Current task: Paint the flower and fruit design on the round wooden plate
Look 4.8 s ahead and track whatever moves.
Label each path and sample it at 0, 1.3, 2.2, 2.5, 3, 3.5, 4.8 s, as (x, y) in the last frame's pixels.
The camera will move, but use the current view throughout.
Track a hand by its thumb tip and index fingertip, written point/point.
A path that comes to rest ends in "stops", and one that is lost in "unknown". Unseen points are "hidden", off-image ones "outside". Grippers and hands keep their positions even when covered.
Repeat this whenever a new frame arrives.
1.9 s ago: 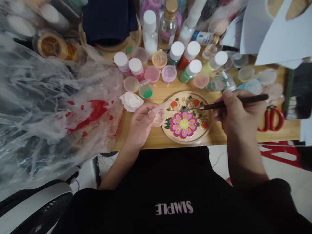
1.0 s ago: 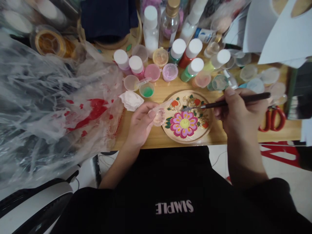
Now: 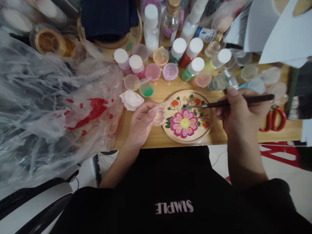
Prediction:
dark-handled palette knife: (230, 103) (231, 110) (227, 113) (230, 112) (229, 113) stops
right hand: (228, 87)/(225, 103) (222, 104)/(223, 109) (220, 106)/(221, 111) (220, 106)/(221, 110) (220, 107)/(220, 111) (222, 107)/(221, 112) (219, 107)/(220, 112)

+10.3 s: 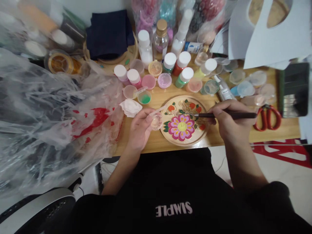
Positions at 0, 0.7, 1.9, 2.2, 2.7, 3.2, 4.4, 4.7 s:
dark-handled palette knife: (218, 115) (222, 114) (219, 121) (228, 119) (224, 118) (223, 120) (204, 131) (204, 132)
small cup of peach pigment: (156, 122) (155, 121) (171, 104) (172, 97) (169, 101) stops
clear plastic dropper: (156, 112) (156, 111) (179, 89) (181, 84) (180, 87) (177, 85) (180, 87) (181, 86)
left hand: (152, 116)/(155, 115) (153, 116)/(156, 114) (180, 93)/(176, 97) (178, 87)/(175, 90) (176, 91)/(175, 94) (172, 86)/(173, 92) stops
right hand: (210, 108)/(212, 114) (217, 105)/(216, 112) (202, 114)/(199, 120) (209, 113)/(207, 119) (213, 112)/(212, 113) (222, 114)/(217, 117) (201, 130)/(196, 127) (201, 130)/(196, 128)

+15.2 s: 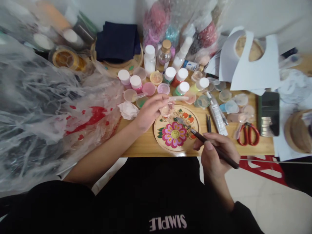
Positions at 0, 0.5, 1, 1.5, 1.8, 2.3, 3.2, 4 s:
dark-handled palette knife: (205, 142) (189, 135) (200, 137) (207, 131) (226, 119) (201, 108) (197, 144) (220, 127)
small cup of peach pigment: (167, 109) (167, 109) (167, 110) (167, 110) (167, 109) (167, 109) (165, 116) (164, 117)
clear plastic dropper: (176, 99) (176, 99) (177, 100) (176, 99) (177, 100) (176, 98) (175, 106) (171, 108)
left hand: (172, 98)/(171, 103) (173, 98)/(170, 103) (172, 100)/(170, 103) (173, 99)/(171, 103) (173, 99)/(172, 104) (170, 98)/(170, 103) (172, 105)/(171, 109) (170, 108)/(169, 112)
right hand: (203, 141)/(202, 136) (186, 138)/(177, 134) (194, 137)/(186, 132) (204, 128)/(200, 126) (225, 111)/(223, 117) (210, 91)/(199, 106) (211, 131)/(197, 140) (233, 119)/(218, 127)

